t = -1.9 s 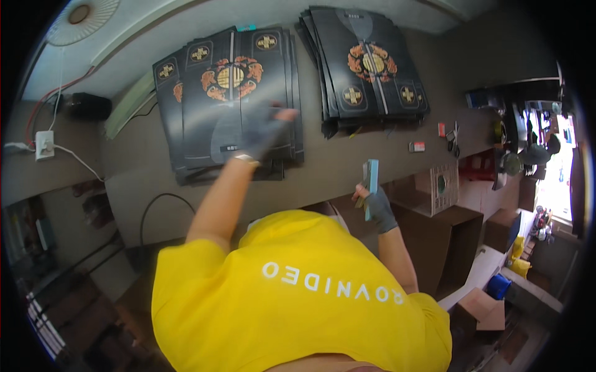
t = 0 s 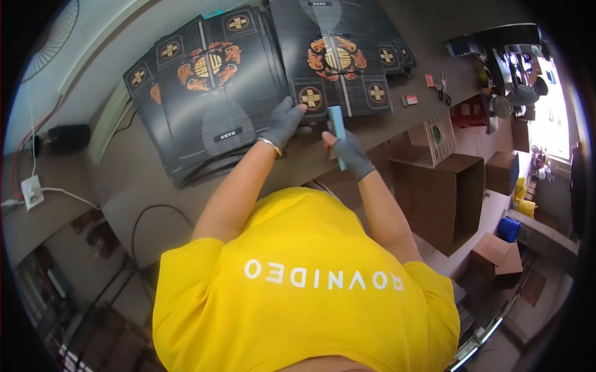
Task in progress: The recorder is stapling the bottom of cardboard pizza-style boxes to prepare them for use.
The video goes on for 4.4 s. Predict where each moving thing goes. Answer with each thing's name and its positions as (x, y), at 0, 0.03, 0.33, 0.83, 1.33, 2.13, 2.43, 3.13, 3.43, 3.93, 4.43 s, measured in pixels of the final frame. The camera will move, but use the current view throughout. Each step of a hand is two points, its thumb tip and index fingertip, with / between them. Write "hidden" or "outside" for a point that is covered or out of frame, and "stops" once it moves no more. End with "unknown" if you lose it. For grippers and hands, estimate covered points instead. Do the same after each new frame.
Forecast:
light blue plier stapler: (337, 132) (345, 131) (368, 129) (342, 154) (361, 156) (317, 148) (306, 146) (344, 120) (342, 123) (341, 127) (308, 147)
black printed cardboard sheet with gold emblem: (333, 48) (333, 49) (319, 51) (304, 55) (243, 61) (271, 65) (270, 66) (254, 74) (253, 76) (253, 77) (185, 96)
left hand: (304, 106)/(307, 101) (302, 105)/(305, 100) (281, 109)/(285, 107) (240, 104)/(242, 89) (303, 135)/(293, 146) (286, 133)/(298, 140) (283, 135)/(293, 142) (237, 137)/(239, 128) (237, 141)/(235, 129) (238, 145)/(235, 132) (165, 157)/(148, 151)
right hand: (326, 134)/(330, 139) (331, 131)/(334, 137) (357, 128)/(358, 133) (329, 163)/(334, 168) (352, 162)/(352, 157) (310, 160)/(304, 148) (300, 158)/(295, 152) (331, 125)/(337, 131) (332, 129)/(339, 133) (329, 133)/(341, 142) (297, 160)/(300, 156)

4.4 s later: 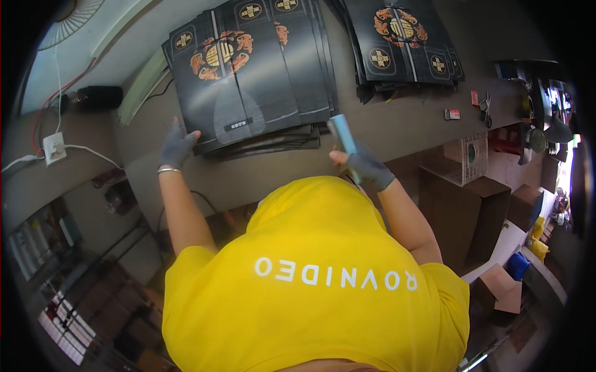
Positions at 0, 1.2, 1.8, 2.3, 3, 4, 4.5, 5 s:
light blue plier stapler: (345, 142) (368, 131) (374, 143) (368, 136) (417, 137) (414, 155) (392, 139) (380, 139)
black printed cardboard sheet with gold emblem: (399, 24) (399, 24) (386, 50) (387, 55) (388, 54) (381, 42) (386, 55) (392, 58)
left hand: (198, 128)/(181, 119) (318, 69)/(315, 70) (354, 105)/(360, 109) (357, 111)/(359, 113) (348, 104)/(348, 103) (377, 102)/(371, 116) (372, 120)/(370, 125) (369, 111)/(363, 113)
right hand: (331, 153)/(335, 150) (353, 135)/(349, 134) (366, 149)/(362, 141) (356, 142)/(359, 148) (405, 136)/(407, 144) (406, 156)/(406, 154) (383, 145)/(379, 135) (370, 144)/(368, 148)

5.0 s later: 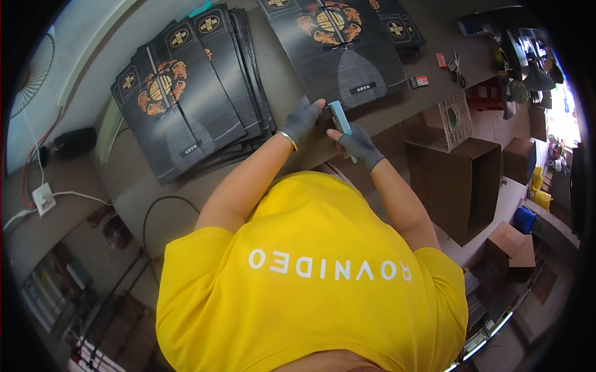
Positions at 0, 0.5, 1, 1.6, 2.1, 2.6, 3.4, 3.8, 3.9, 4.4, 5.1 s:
light blue plier stapler: (342, 126) (335, 140) (321, 122) (331, 116) (325, 109) (337, 123) (320, 144) (313, 145) (313, 146) (309, 148) (310, 150)
black printed cardboard sheet with gold emblem: (336, 38) (342, 24) stops
left hand: (323, 100)/(318, 103) (319, 110)/(339, 131) (316, 116)/(325, 103) (325, 152)/(326, 124) (327, 139)/(315, 110) (327, 116)/(334, 126) (345, 133)/(354, 141) (335, 130)/(342, 138) (335, 129)/(342, 138) (327, 132)/(335, 138) (330, 133)/(335, 140)
right hand: (331, 133)/(331, 137) (346, 133)/(316, 148) (329, 147)/(331, 131) (379, 87)/(374, 79) (347, 107)/(335, 95) (337, 131)/(337, 115) (410, 82)/(409, 79) stops

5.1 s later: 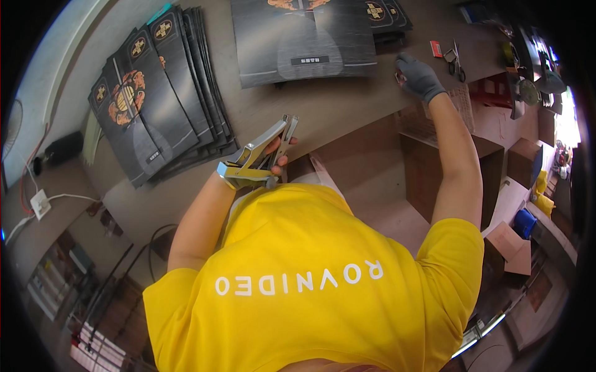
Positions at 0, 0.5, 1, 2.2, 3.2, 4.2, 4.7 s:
light blue plier stapler: (261, 156) (251, 150) (251, 147) (244, 146) (248, 146) (262, 134) (249, 177)
strip of metal staples: hidden hidden (315, 119) (262, 144) (265, 144) hidden hidden
left hand: (280, 139)/(293, 143) (270, 132)/(283, 136) (266, 135)/(280, 137) (257, 152)/(266, 156) (259, 152)/(268, 159) (242, 146)/(258, 154) (243, 205)/(237, 175)
right hand: (401, 75)/(400, 68) (399, 77)/(401, 75) (319, 123)/(322, 115) (269, 143)/(266, 135) (273, 143)/(270, 134) (272, 96)/(271, 65) (254, 135)/(242, 128)

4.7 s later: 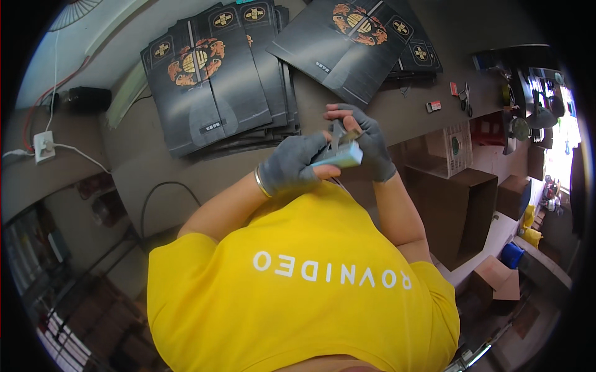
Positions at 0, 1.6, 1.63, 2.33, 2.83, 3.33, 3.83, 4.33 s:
light blue plier stapler: (339, 152) (355, 146) (352, 144) (345, 126) (376, 121) (389, 126) (386, 144) (390, 149)
black printed cardboard sheet with gold emblem: (350, 33) (350, 41) (349, 41) (352, 46) (350, 46) (348, 48) (333, 42) (208, 71)
left hand: (338, 170)/(327, 148) (322, 88)/(310, 82) (321, 87)/(308, 83) (331, 97)/(325, 99) (312, 91)/(312, 87) (304, 94)/(305, 88) (284, 93)/(276, 75) (240, 87)/(229, 79)
right hand: (352, 117)/(332, 113) (348, 161)/(345, 153) (344, 158)/(341, 152) (335, 135)/(337, 138) (362, 122)/(363, 130) (377, 130)/(379, 137) (374, 149)/(373, 150) (378, 153)/(377, 149)

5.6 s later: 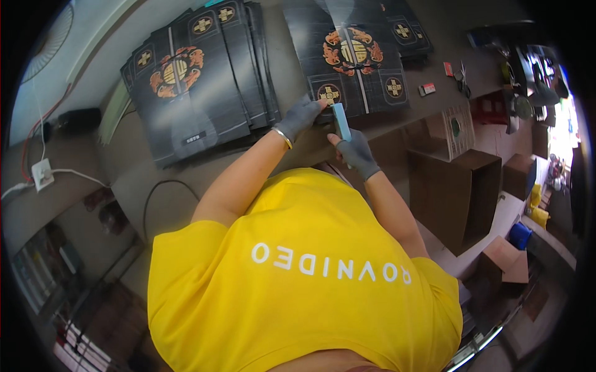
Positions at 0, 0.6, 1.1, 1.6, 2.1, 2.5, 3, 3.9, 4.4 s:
light blue plier stapler: (341, 128) (386, 120) (350, 129) (391, 137) (345, 142) (333, 134) (339, 128) (362, 127) (369, 125)
black printed cardboard sheet with gold emblem: (349, 42) (349, 38) (342, 32) (335, 26) (322, 42) (322, 44) (327, 42) (244, 43) (200, 73)
left hand: (326, 97)/(330, 100) (304, 87)/(306, 90) (323, 93)/(328, 92) (281, 8)/(267, 1) (310, 105)/(306, 109) (310, 104)/(309, 109) (308, 105)/(306, 101) (195, 118)/(194, 98) (327, 55)/(303, 54)
right hand: (329, 137)/(334, 142) (375, 121)/(376, 127) (338, 134)/(339, 140) (376, 138)/(373, 133) (336, 152)/(336, 141) (326, 144)/(327, 146) (327, 137)/(331, 146) (350, 133)/(353, 138) (357, 129)/(356, 130)

